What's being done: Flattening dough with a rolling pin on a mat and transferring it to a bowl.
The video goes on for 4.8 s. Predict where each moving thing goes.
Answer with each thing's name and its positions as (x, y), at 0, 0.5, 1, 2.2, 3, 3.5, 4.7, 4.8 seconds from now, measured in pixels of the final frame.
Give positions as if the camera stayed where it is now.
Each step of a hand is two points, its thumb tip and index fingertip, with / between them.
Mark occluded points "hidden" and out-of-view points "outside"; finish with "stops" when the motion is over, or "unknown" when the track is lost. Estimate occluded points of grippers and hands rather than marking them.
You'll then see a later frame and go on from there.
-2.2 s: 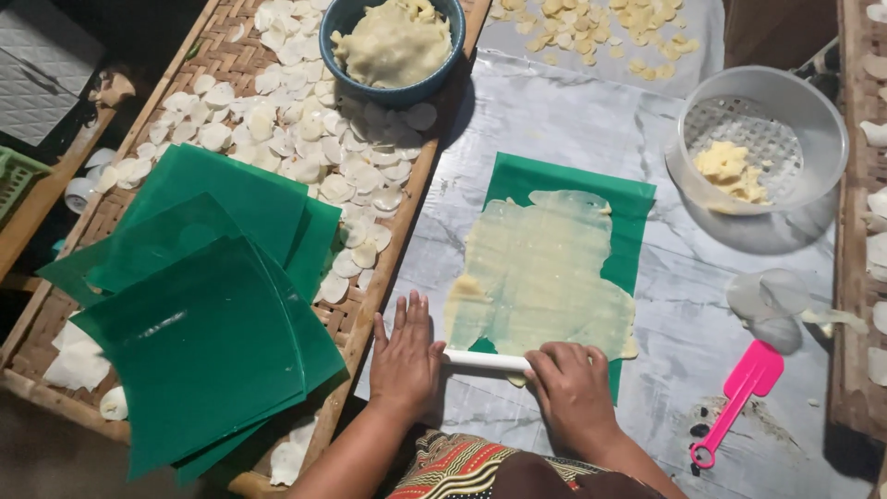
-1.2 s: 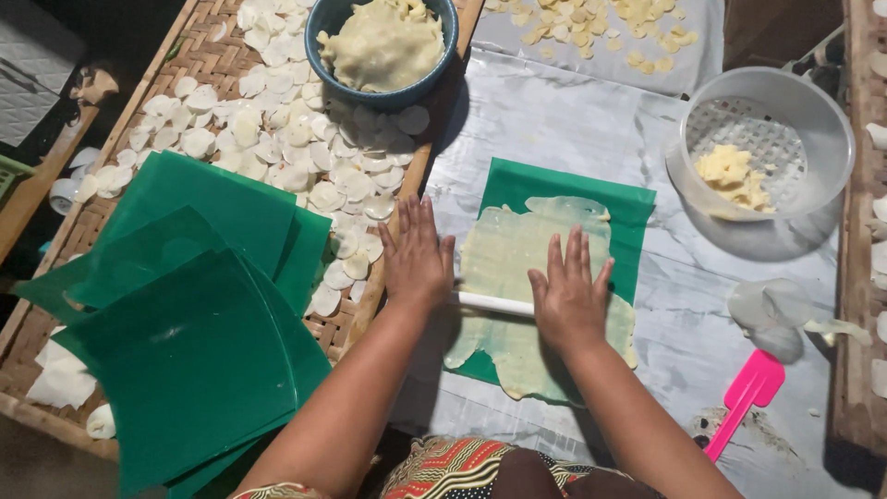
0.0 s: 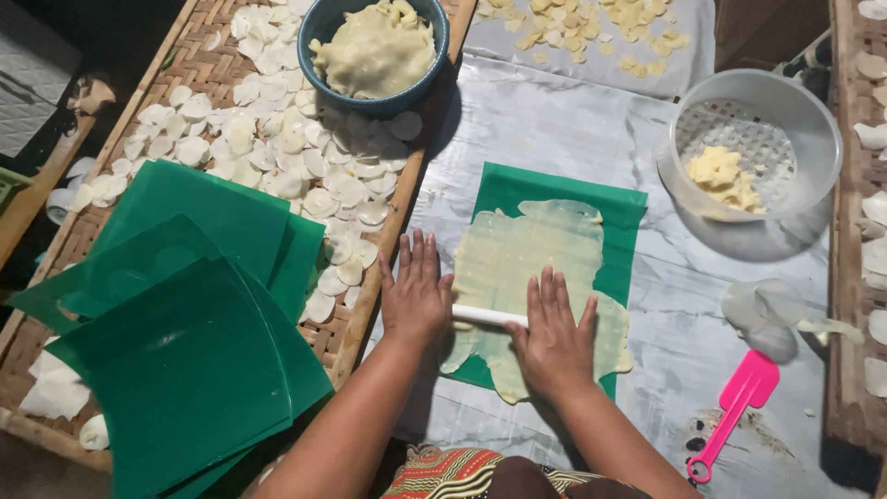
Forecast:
white rolling pin: (507, 320) (510, 325) (512, 339) (519, 379) (532, 299) (529, 332) (570, 349) (574, 349)
left hand: (453, 272)/(431, 237) (458, 252)/(437, 217) (452, 286)/(435, 244) (448, 327)/(435, 283) (481, 209)/(461, 173) (471, 281)/(452, 242) (544, 321)/(542, 292) (574, 292)/(572, 261)
right hand: (505, 325)/(530, 281) (529, 337)/(532, 320) (530, 344)/(555, 302) (553, 402)/(543, 382) (527, 251)/(551, 215) (532, 339)/(536, 309) (626, 348)/(618, 332) (679, 285)/(683, 280)

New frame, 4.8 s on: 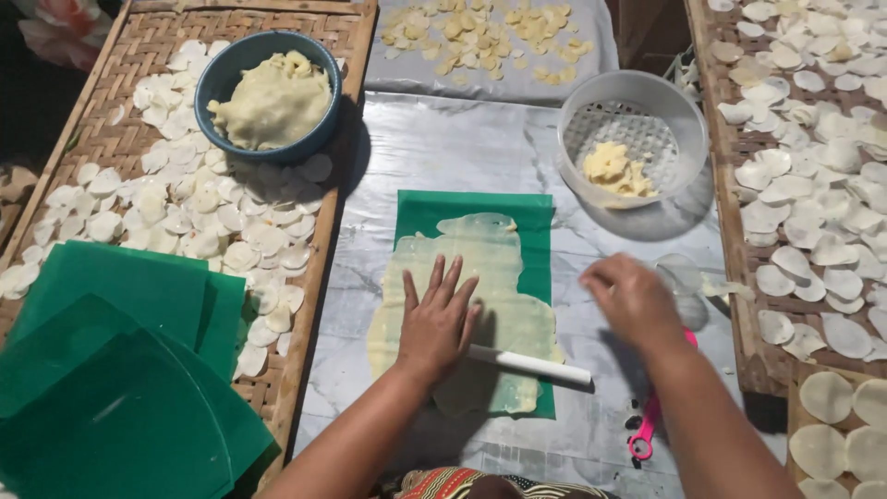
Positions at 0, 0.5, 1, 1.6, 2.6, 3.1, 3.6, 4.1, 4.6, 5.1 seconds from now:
white rolling pin: (507, 360) (503, 371) (503, 371) (503, 371) (503, 371) (488, 354) (476, 356) (462, 351) (464, 344) (461, 374)
yellow dough lump: (615, 169) (615, 169) (628, 182) (632, 184) (600, 178) stops
tiny dough pinch: hidden hidden hidden (655, 175) (415, 370) hidden hidden hidden hidden (401, 363)
left hand: (483, 309)/(478, 279) (623, 235)/(647, 151) (621, 195)/(633, 171) (621, 185)/(629, 169) (362, 340)/(362, 311) (445, 394)/(419, 340) (361, 331)/(341, 294) (364, 345)/(340, 314) (361, 326)/(338, 294) (384, 357)/(354, 323)
right hand: (582, 285)/(585, 279) (628, 184)/(641, 189) (631, 192)/(640, 192) (651, 187)/(655, 179) (427, 372)/(425, 365) (455, 367)/(450, 344) (459, 375)/(434, 349) (450, 374)/(441, 334) (447, 360)/(441, 346) (459, 395)/(452, 351)

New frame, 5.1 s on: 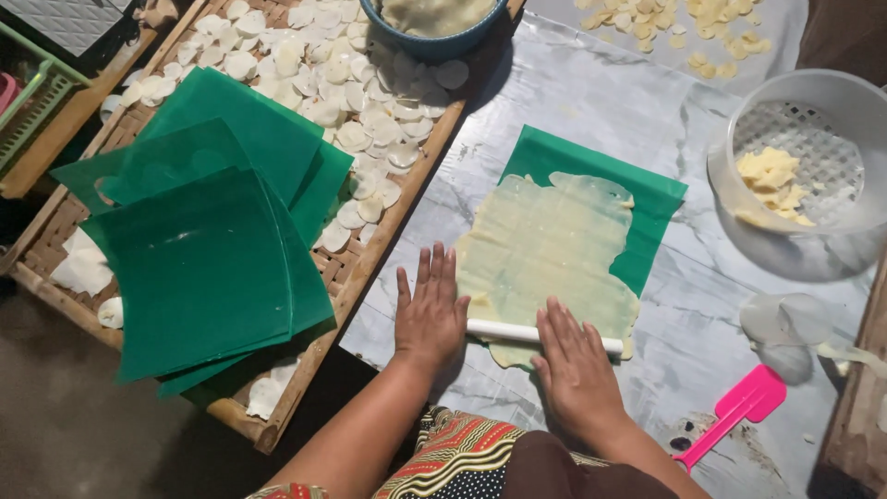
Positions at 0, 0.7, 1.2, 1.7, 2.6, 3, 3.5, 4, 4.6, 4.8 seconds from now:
white rolling pin: (529, 334) (532, 329) (531, 334) (531, 299) (531, 305) (530, 354) (572, 297) (596, 276) (596, 313) (596, 313)
left hand: (467, 289)/(449, 246) (464, 293)/(449, 253) (469, 303)/(457, 261) (477, 277)/(464, 236) (483, 241)/(465, 198) (478, 333)/(466, 290) (561, 290)/(559, 243) (600, 221)/(583, 175) (729, 240)/(744, 157) (779, 235)/(827, 114)
right hand: (532, 353)/(539, 308) (526, 346)/(544, 295) (526, 347)/(549, 298) (523, 315)/(552, 272) (555, 268)/(576, 226) (559, 372)/(558, 332) (610, 333)/(624, 291) (616, 265)/(652, 226) (745, 187)/(783, 146) (748, 180)/(765, 158)

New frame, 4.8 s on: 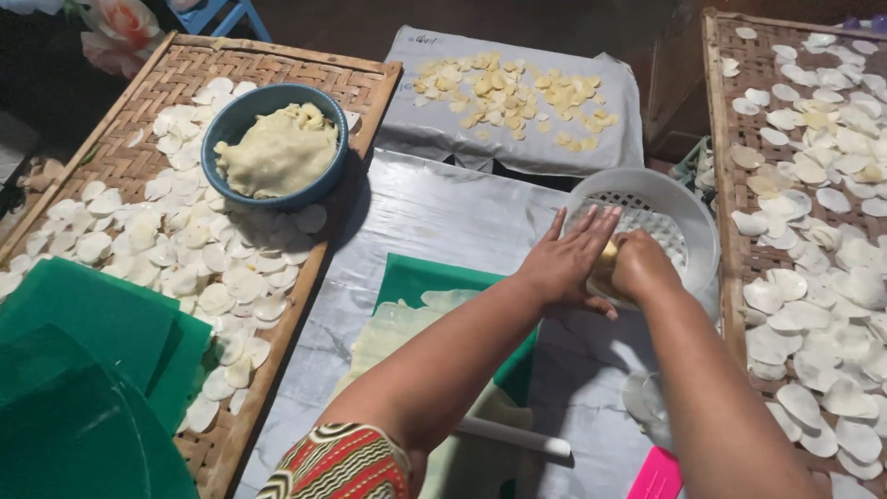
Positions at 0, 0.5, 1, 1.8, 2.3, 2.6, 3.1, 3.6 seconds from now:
white rolling pin: (482, 428) (482, 428) (482, 428) (482, 428) (482, 428) (482, 428) (474, 416) (452, 290)
translucent plastic colander: (642, 233) (642, 233) (641, 246) (630, 260) (610, 251) stops
yellow dough lump: (608, 261) (625, 281) (646, 269) (634, 282) (593, 269) stops
small dough piece: hidden hidden hidden (690, 200) (401, 293) stops
left hand: (614, 324)/(617, 216) (616, 278)/(616, 246) (612, 264)/(607, 245) (637, 280)/(632, 231) (418, 297)/(409, 278) (414, 308)/(414, 266) (383, 268)/(360, 231) (395, 252)/(387, 228)
right hand: (594, 264)/(605, 242) (617, 260)/(622, 255) (676, 227)/(689, 228) (686, 196)/(700, 188) (433, 338)/(420, 287) (443, 374)/(442, 340) (480, 428)/(470, 409) (446, 301)/(443, 275)

